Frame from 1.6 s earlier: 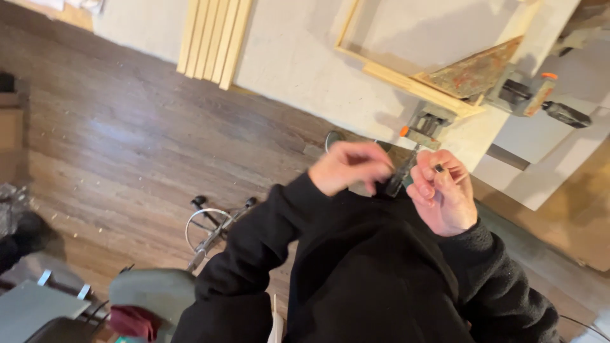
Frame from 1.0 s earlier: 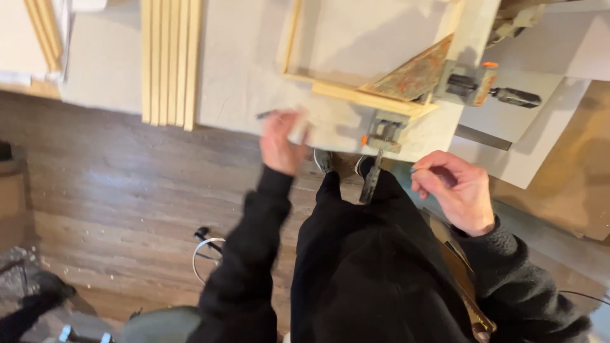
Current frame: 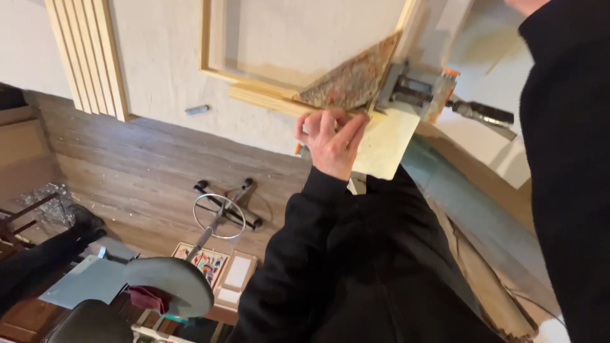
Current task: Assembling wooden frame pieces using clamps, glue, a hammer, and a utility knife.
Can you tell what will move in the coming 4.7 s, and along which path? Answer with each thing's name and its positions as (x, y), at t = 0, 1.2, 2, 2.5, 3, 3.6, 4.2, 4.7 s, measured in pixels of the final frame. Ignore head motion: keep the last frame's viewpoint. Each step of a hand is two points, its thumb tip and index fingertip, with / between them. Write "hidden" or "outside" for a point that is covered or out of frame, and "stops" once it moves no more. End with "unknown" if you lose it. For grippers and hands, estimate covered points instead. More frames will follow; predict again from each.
wooden-handled hammer: hidden (399, 85) (444, 133) (414, 168) (414, 166) (405, 166) (405, 166) (417, 166)
right hand: outside/(507, 9) (384, 110)/(401, 111) (435, 186)/(444, 175) (419, 221)/(429, 197) (417, 220)/(428, 198) (412, 217)/(424, 194) (410, 218)/(421, 197) (419, 224)/(431, 202)

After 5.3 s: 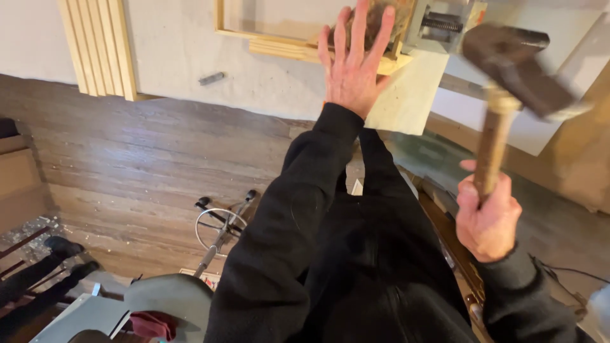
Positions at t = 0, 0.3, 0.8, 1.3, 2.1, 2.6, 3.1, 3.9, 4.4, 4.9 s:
wooden-handled hammer: (498, 114) (452, 111) (445, 110) (434, 106) outside hidden hidden hidden hidden hidden
gray metal corner clamp: (429, 27) (429, 27) (429, 27) (429, 27) (429, 27) (424, 54) (414, 53) (416, 47) (415, 44) (404, 23)
left hand: (394, 70)/(388, 12) (386, 73)/(387, 11) (390, 71)/(384, 13) (388, 74)/(386, 16) (379, 116)/(370, 84) (362, 153)/(345, 157) (356, 165)/(344, 179) (334, 163)/(353, 176) (344, 176)/(339, 171) (356, 123)/(311, 97)
right hand: (466, 181)/(474, 162) (448, 173)/(454, 158) (443, 169)/(447, 155) (438, 169)/(446, 157) (605, 1)/outside (507, 44)/(502, 56) (488, 61)/(515, 58) (519, 66)/(534, 55) (534, 46)/(518, 58) (522, 65)/(556, 28)

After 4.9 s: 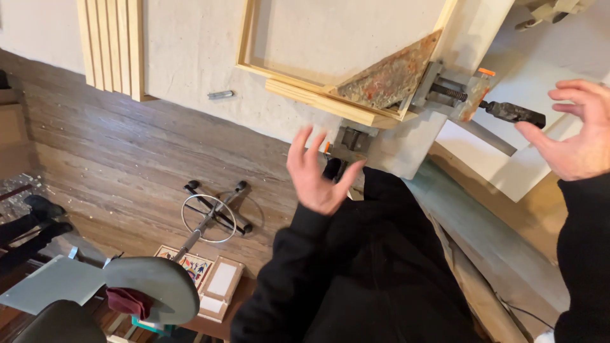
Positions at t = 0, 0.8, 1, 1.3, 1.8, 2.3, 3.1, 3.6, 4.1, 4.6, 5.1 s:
light wooden rectangular frame: (343, 40) (343, 40) (343, 40) (336, 17) (278, 52) (30, 330) outside outside (38, 333) (56, 309) (119, 326)
paint-stained triangular plate: (396, 78) (406, 57) (351, 3) (287, 73) stops
left hand: (357, 161)/(318, 132) (382, 108)/(367, 46) (337, 63)/(312, 7) (335, 93)/(322, 68) (239, 90)/(217, 39) (22, 313)/outside (55, 337)/outside (61, 332)/outside outside outside (130, 337)/outside
right hand: (519, 129)/(556, 104) (489, 61)/(504, 43) (456, 15)/outside outside outside (86, 312)/(63, 276) unknown

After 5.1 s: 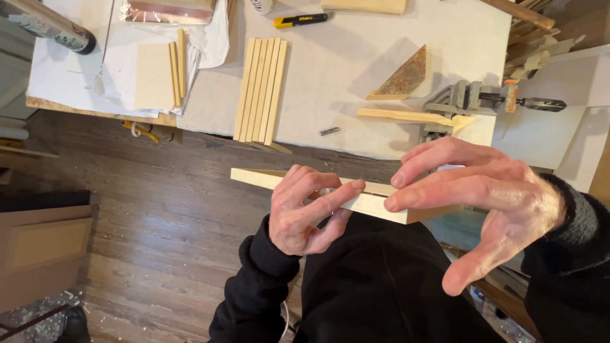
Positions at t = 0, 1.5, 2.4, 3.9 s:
light wooden rectangular frame: (343, 192) (271, 155) (236, 131) (300, 141)
left hand: (345, 206)/(359, 183) (339, 191)/(316, 191) (228, 184)/(205, 173) (211, 136)/(215, 118)
right hand: (456, 289)/(407, 191) (363, 266)/(374, 173) (426, 187)/(446, 181) (422, 194)/(394, 173)

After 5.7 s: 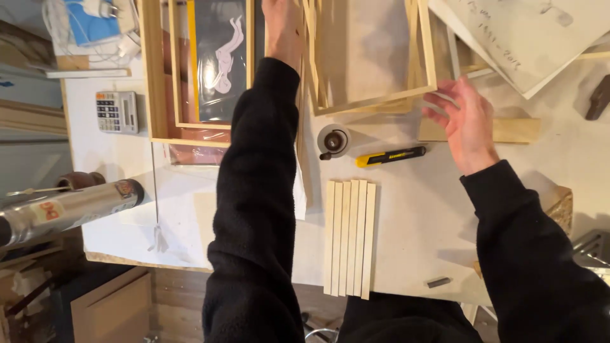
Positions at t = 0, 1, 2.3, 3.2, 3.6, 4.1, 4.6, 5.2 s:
yellow and black utility knife: (391, 156) (391, 156) (391, 156) (391, 156) (365, 129) outside outside (608, 337)
wooden spacer strip: (536, 288) (536, 288) (536, 288) (536, 288) (536, 288) (536, 288) (517, 282) (499, 280)
right hand: (465, 81)/(445, 88) (406, 331)/(394, 247) outside outside outside outside (603, 317)/(609, 308) (584, 302)/(594, 299)

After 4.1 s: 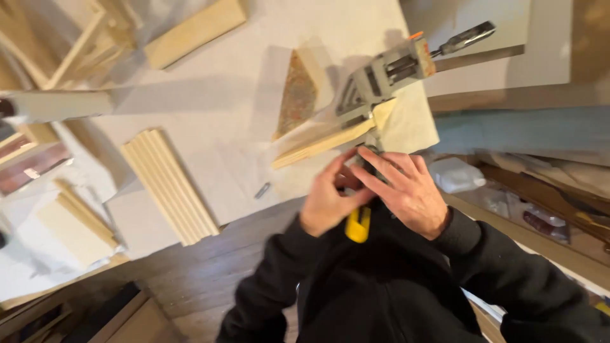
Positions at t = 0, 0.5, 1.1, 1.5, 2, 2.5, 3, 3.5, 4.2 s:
yellow and black utility knife: (362, 202) (424, 147) (420, 153) (423, 156) (416, 155) (413, 156) (413, 159) (411, 150) (424, 140)
left hand: (368, 187)/(355, 145) (368, 144)/(368, 118) (361, 145)/(369, 121) (362, 146)/(369, 122) (365, 144)/(369, 121) stops
right hand: (381, 191)/(357, 166) (408, 136)/(403, 124) (401, 131)/(398, 123) (403, 138)/(396, 129) (396, 134)/(393, 125) (398, 134)/(394, 124) (399, 128)/(397, 121) (397, 128)/(396, 121) (395, 125)/(396, 118)

